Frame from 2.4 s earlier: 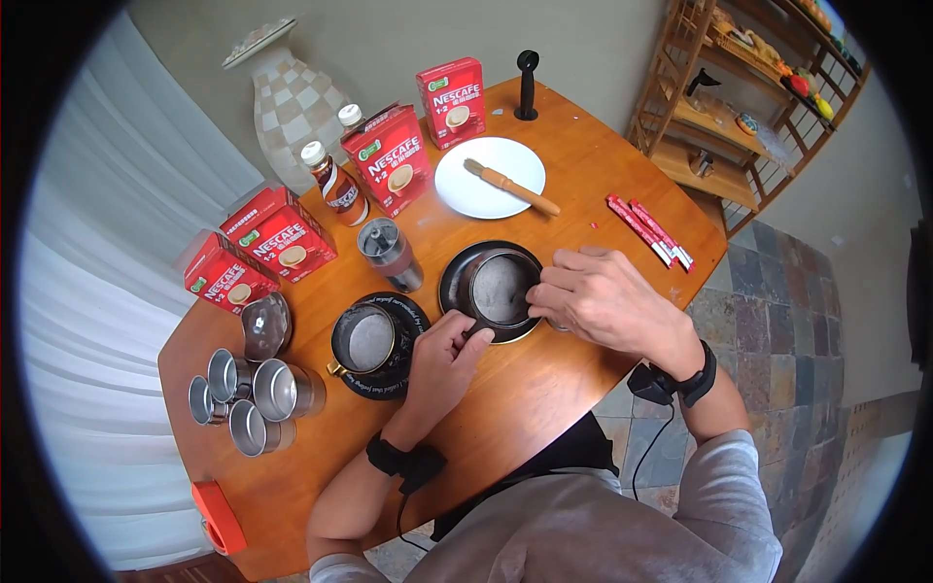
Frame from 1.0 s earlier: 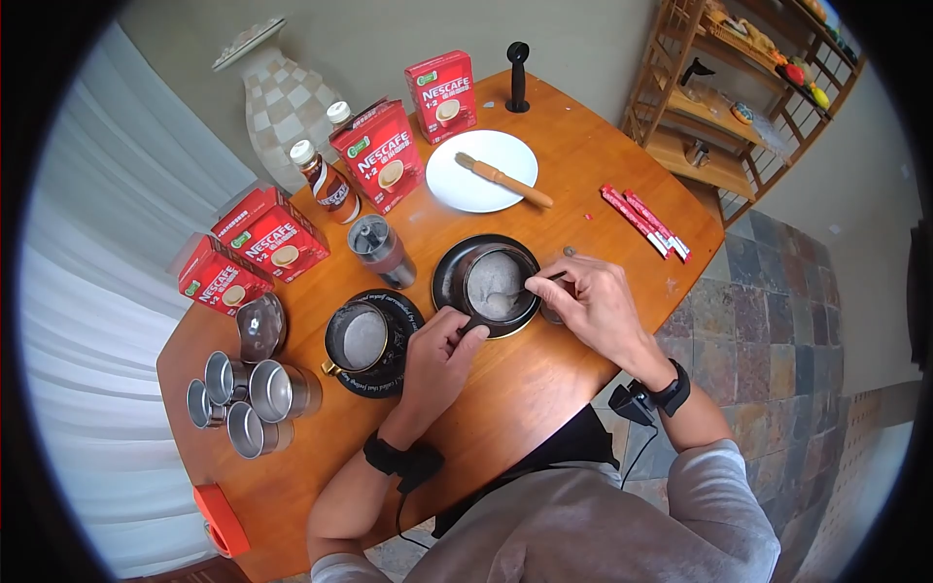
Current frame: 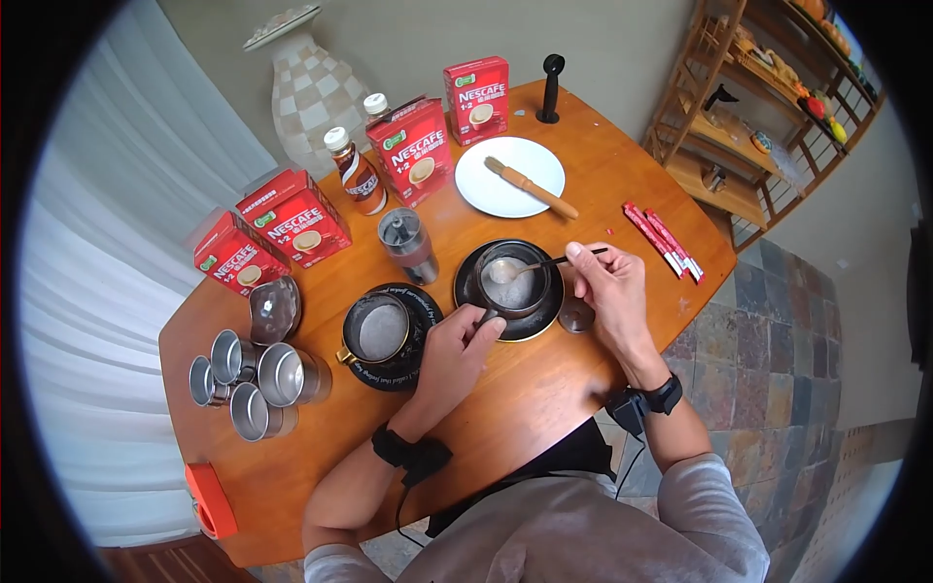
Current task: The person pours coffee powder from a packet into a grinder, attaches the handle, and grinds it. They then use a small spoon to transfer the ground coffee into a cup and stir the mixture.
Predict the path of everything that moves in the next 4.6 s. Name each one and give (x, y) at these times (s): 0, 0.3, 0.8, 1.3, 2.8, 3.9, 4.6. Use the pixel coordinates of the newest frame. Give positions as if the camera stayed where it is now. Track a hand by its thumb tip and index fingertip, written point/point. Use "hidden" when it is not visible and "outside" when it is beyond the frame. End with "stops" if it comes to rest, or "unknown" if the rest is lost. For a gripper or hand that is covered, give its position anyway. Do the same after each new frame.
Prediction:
small long-handled spoon: (542, 264) (550, 256) (421, 293) (385, 327) hidden (448, 289) (533, 264)
left hand: (496, 325)/(492, 333) (496, 322)/(494, 328) (498, 322)/(488, 322) (486, 330)/(476, 315) (475, 324)/(462, 310) (494, 320)/(487, 318) (497, 327)/(493, 335)
right hand: (570, 246)/(566, 263) (580, 237)/(578, 257) (445, 275)/(449, 278) (406, 340)/(398, 322) (392, 352)/(400, 338) (470, 302)/(476, 289) (534, 268)/(546, 270)

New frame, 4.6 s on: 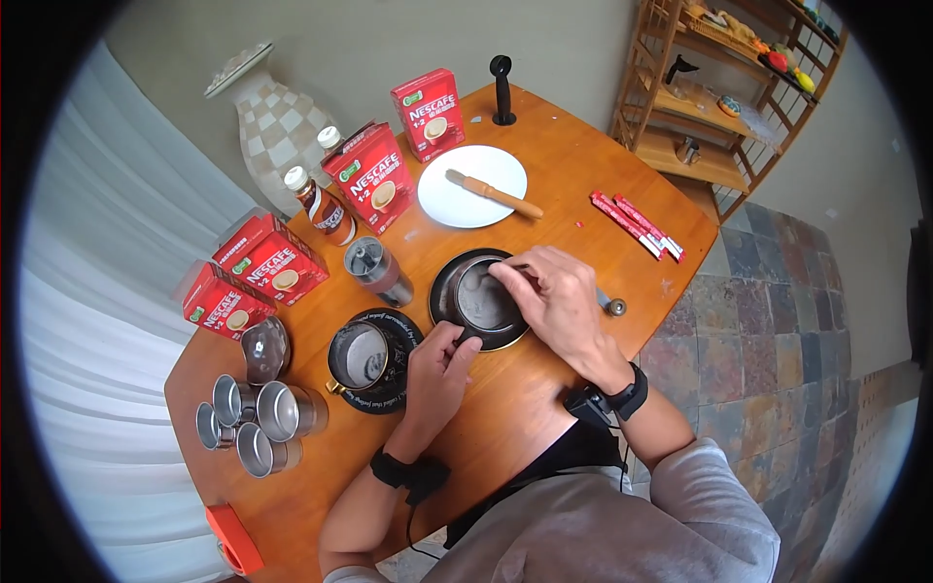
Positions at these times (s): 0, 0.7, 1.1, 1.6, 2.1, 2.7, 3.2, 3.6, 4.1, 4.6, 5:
small long-handled spoon: (496, 273) (498, 271) (508, 271) (500, 307) (511, 303) (518, 296) (512, 284) (509, 284) (505, 281) (512, 291) (517, 299)
right hand: (497, 276)/(510, 276) (508, 277)/(516, 273) (518, 282)/(524, 274) (512, 309)/(516, 300) (517, 303)/(521, 290) (522, 304)/(530, 290) (520, 295)/(528, 282) (519, 298)/(526, 283) (520, 299)/(536, 293) (522, 311)/(528, 295) (524, 297)/(535, 289)

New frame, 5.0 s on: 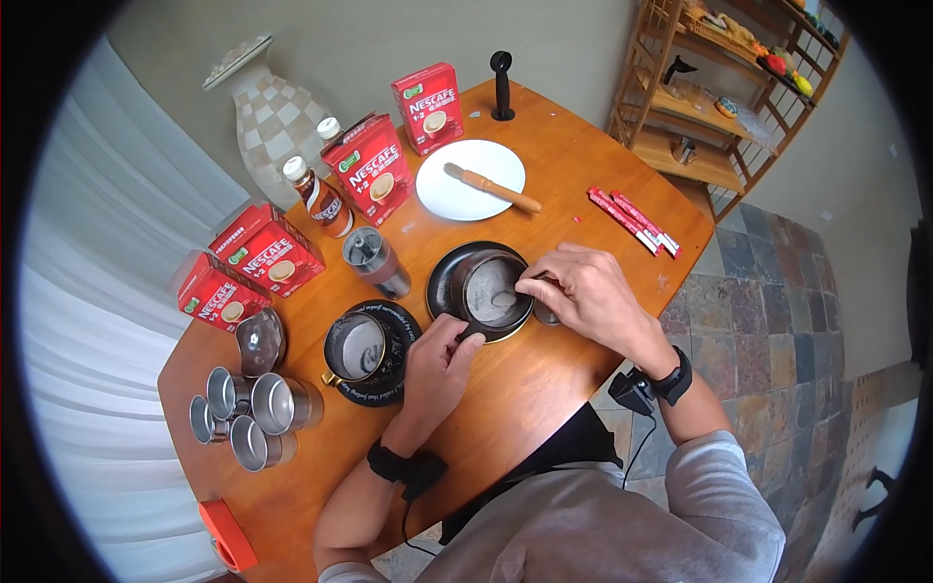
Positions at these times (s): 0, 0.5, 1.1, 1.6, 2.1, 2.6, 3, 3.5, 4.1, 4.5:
small long-handled spoon: (516, 290) (512, 295) (507, 270) (412, 281) (376, 329) (509, 265) (496, 306) (499, 303) (508, 284) (512, 283)
left hand: (479, 338)/(466, 340) (477, 338)/(466, 340) (474, 329)/(470, 336) (472, 324)/(471, 325) (465, 324)/(461, 320) (473, 333)/(469, 338) stops
right hand: (523, 289)/(534, 281) (521, 286)/(524, 292) (528, 247)/(531, 274) (436, 253)/(438, 269) (395, 336)/(391, 321) (514, 271)/(523, 265) (507, 307)/(511, 294) (512, 311)/(516, 300) (520, 301)/(528, 290) (522, 299)/(529, 290)

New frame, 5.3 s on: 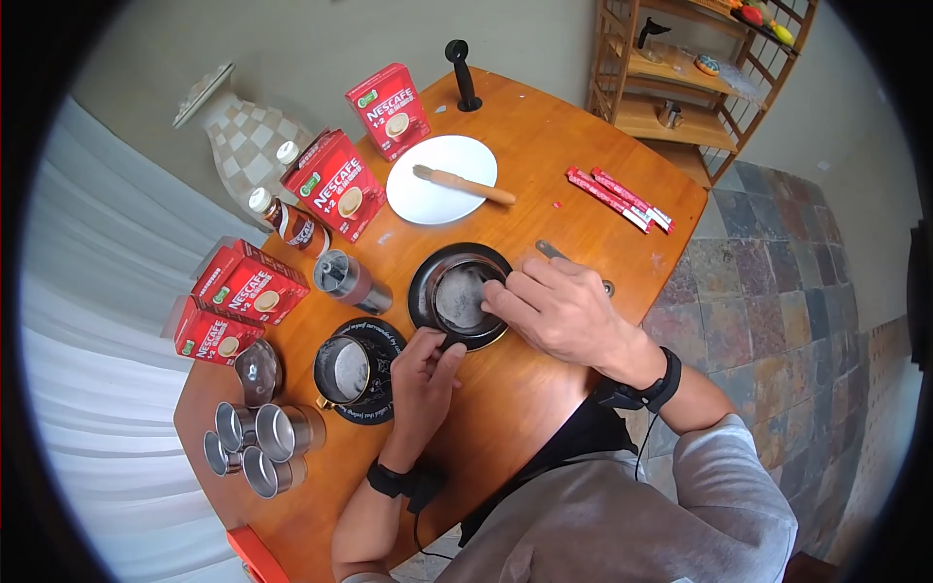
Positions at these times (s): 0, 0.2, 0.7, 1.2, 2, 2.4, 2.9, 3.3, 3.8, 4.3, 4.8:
small long-handled spoon: (483, 283) (486, 293) (476, 282) (469, 299) (491, 282) (494, 300) (495, 299) (489, 295) (503, 288) (493, 300) (482, 292)
right hand: (499, 312)/(501, 299) (499, 313)/(504, 301) (491, 305)/(496, 292) (484, 309)/(484, 295) (502, 298)/(505, 283) (506, 307)/(518, 295) (503, 298)/(510, 292) (496, 282)/(497, 293) (505, 284)/(516, 281) (503, 295)/(510, 290) (490, 278)/(493, 288)

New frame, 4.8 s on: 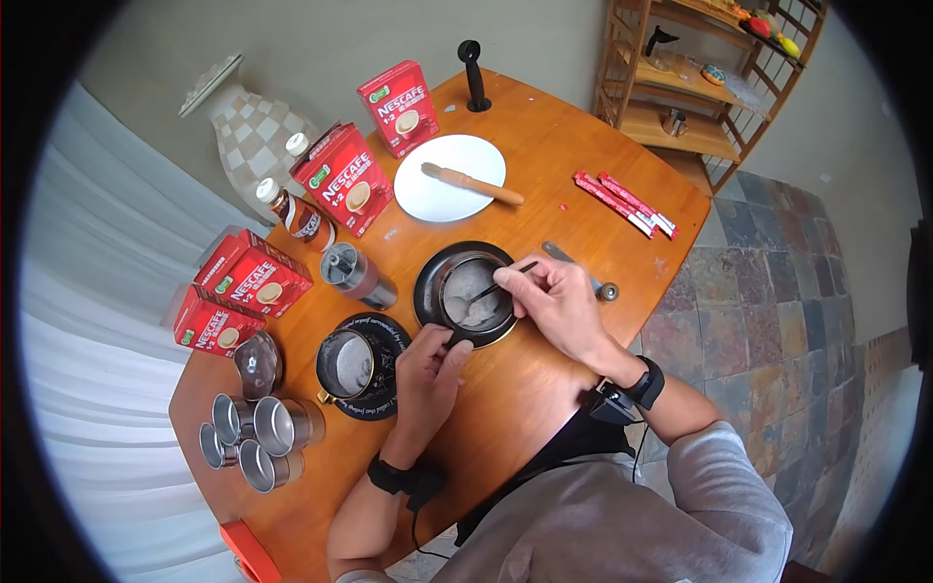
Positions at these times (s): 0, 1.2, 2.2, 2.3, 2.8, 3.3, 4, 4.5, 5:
small long-handled spoon: (490, 290) (426, 288) (490, 295) (487, 289) (433, 261) (341, 358) hidden hidden hidden
left hand: (467, 344)/(462, 345) (463, 336)/(460, 327) (467, 345)/(464, 345) (466, 342)/(464, 344) (456, 329)/(456, 325) (440, 330)/(427, 307) (325, 400)/(314, 381) (328, 397)/(332, 396) (334, 400)/(333, 396)
right hand: (499, 276)/(501, 287) (445, 293)/(444, 279) (499, 289)/(504, 295) (498, 274)/(503, 289) (455, 226)/(463, 257) (340, 358)/(345, 343) (354, 361)/(358, 348) (350, 378)/(359, 369) (358, 355)/(367, 345)

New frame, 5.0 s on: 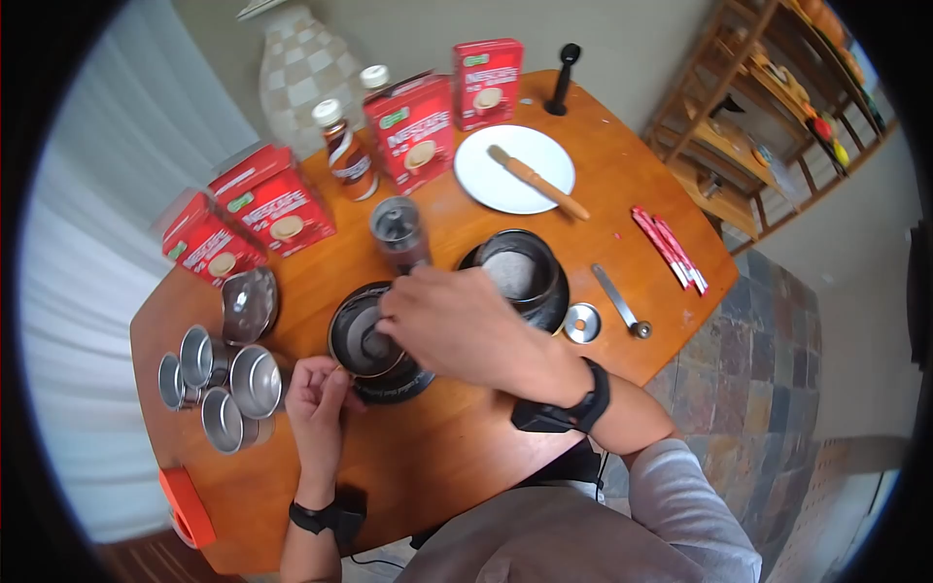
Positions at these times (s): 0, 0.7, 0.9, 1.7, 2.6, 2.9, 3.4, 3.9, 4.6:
small long-handled spoon: hidden (373, 325) (378, 351) (374, 335) (378, 325) (370, 331) (366, 347) (376, 328) (378, 331)
right hand: (390, 329)/(403, 320) (380, 325)/(387, 317) (380, 352)/(386, 341) (377, 337)/(388, 331) (383, 321)/(395, 314) (375, 326)/(384, 316) (373, 346)/(385, 337) (382, 321)/(393, 312) (380, 335)/(389, 326)

